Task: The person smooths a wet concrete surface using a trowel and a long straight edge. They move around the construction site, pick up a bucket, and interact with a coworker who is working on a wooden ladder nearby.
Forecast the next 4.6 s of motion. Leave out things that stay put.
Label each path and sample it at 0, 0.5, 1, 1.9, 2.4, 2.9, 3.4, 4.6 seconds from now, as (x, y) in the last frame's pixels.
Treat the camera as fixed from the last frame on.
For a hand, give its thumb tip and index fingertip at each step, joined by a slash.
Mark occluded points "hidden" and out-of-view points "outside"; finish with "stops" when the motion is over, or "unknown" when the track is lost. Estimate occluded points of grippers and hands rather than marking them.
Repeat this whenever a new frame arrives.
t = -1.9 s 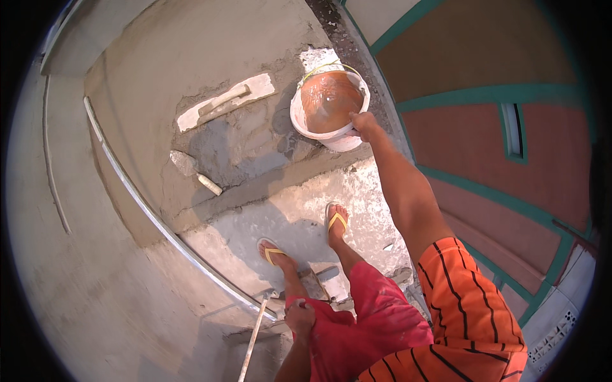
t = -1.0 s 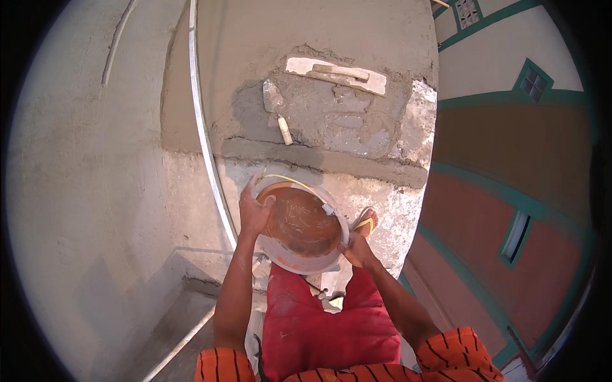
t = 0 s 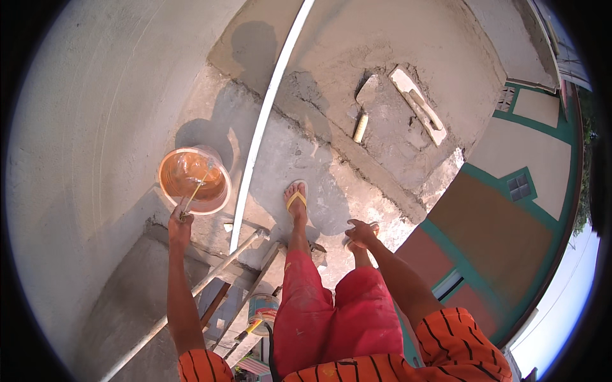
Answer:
long white PVC pipe: (164, 321) (164, 321) (185, 317) hidden (466, 359) outside (405, 356) (414, 344)
left hand: (189, 219)/(187, 206) (194, 293)/(196, 293) (161, 316)/(145, 315) (470, 359)/(476, 357) (457, 339)/(459, 332) (445, 321)/(442, 321) (428, 306)/(428, 302) (368, 313)/(368, 296)
right hand: (345, 232)/(348, 221) (364, 261)/(364, 251) (409, 278)/(411, 266) (452, 314)/(456, 304) outside outside outside/(329, 380) (368, 354)/(364, 353)

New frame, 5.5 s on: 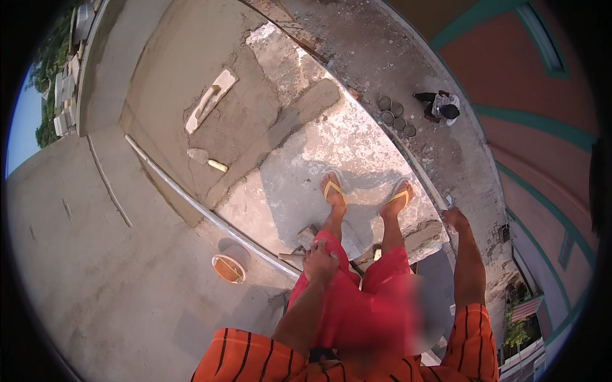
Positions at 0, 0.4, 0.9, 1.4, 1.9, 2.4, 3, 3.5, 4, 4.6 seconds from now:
long white PVC pipe: (426, 179) (417, 167) (417, 165) (411, 164) (414, 166) (415, 168) (414, 155) (416, 155) (421, 154) (448, 216)
small bucket of mortar: hidden hidden hidden hidden hidden hidden (428, 111) (428, 111) (428, 111) (437, 150)
left hand: (332, 254)/(321, 240) (328, 254)/(319, 243) (325, 255)/(318, 245) (325, 255)/(318, 245) (326, 255)/(318, 245) (325, 255)/(318, 245) (325, 256)/(318, 245) (324, 258)/(318, 248) (324, 254)/(319, 245) (412, 261)/(419, 235)
right hand: (441, 213)/(444, 221) (435, 199)/(437, 207) (432, 196)/(435, 203) (426, 198)/(432, 206) (424, 201)/(430, 208) (421, 200)/(428, 209) (419, 196)/(418, 201) (415, 180)/(413, 183) (417, 180)/(416, 183) (454, 256)/(450, 260)

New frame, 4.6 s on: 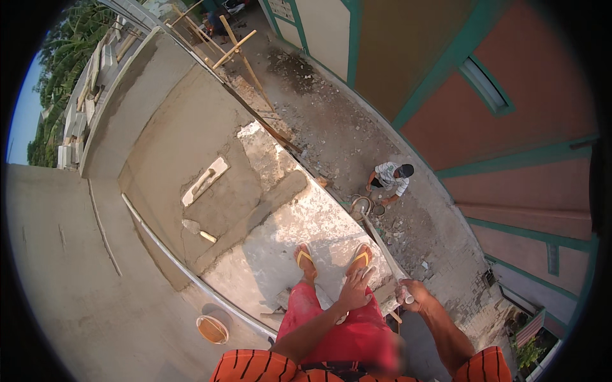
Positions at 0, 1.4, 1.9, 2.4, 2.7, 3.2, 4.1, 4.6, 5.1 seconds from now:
long white PVC pipe: (385, 253) outside (301, 367) outside (149, 376) (180, 365) (396, 345) (413, 303) (411, 297)
small bucket of mortar: (361, 207) (303, 321) (257, 302) (158, 350) (154, 359) (218, 292) stops
left hand: (367, 293)/(368, 272) outside (319, 378)/(304, 372) (199, 341)/(198, 339) (187, 331)/(187, 337) (233, 332)/(226, 326) unknown

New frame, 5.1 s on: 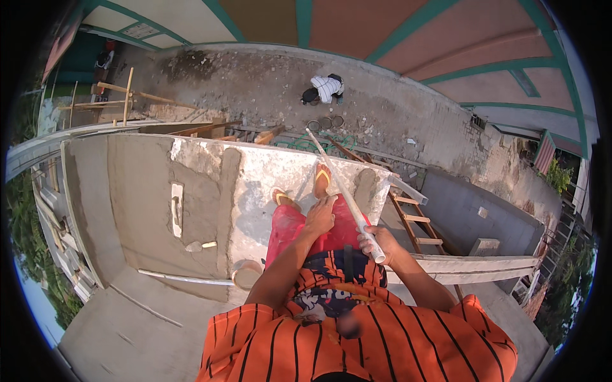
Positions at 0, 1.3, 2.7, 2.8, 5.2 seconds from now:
long white PVC pipe: (345, 193) (325, 138) (326, 185) (327, 183) (205, 342)
small dark bucket of mortar: hidden (322, 102) (294, 140) (294, 141) (195, 312)
left hand: (331, 214)/(333, 198) (292, 223)/(286, 215) (352, 201)/(341, 198) (354, 200)/(342, 198) (241, 286)/(240, 292)
right hand: (365, 226)/(359, 230) (322, 157)/(320, 159) (360, 218)/(346, 223) (367, 220)/(351, 225) unknown

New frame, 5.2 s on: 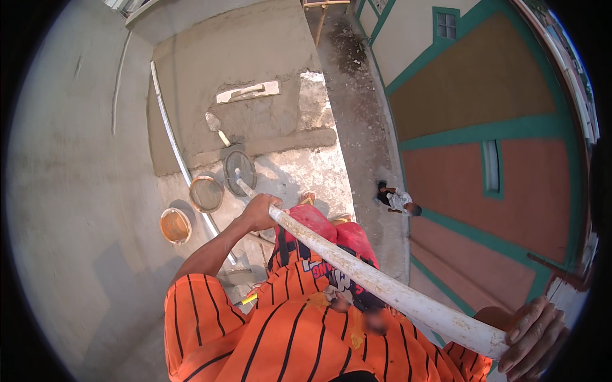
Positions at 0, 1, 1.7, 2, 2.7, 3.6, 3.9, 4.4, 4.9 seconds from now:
long white PVC pipe: (296, 229) (394, 257) (447, 308) (410, 277) (385, 255) (378, 229) (378, 221) (381, 223) (400, 262)
small orange bucket of mortar: hidden hidden hidden hidden (429, 250) (429, 250) (429, 250) (420, 234) (444, 238)
left hand: (288, 214)/(273, 213) (355, 233)/(357, 221) (450, 319)/(456, 315) (399, 283)/(406, 283) (339, 227)/(348, 223) (322, 223)/(328, 216) (322, 221)/(327, 214) (326, 221)/(332, 214) (381, 263)/(383, 257)

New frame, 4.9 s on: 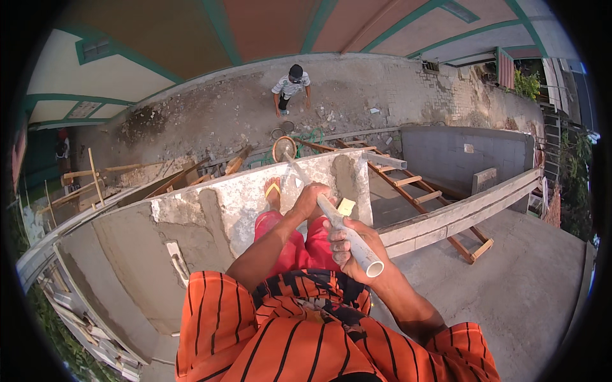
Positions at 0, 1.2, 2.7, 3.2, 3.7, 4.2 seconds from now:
long white PVC pipe: (323, 202) (436, 312) (430, 347) (440, 365) (446, 305) (346, 213)
small orange bucket of mortar: (284, 150) (300, 160) (420, 258) (415, 252) stops
left hand: (332, 201)/(324, 198) (393, 318)/(476, 246) (439, 339)/(437, 331) (409, 318)/(413, 315) (409, 275)/(413, 267) (368, 260)/(389, 255)
right hand: (348, 218)/(333, 223) (469, 343)/(456, 335) unknown

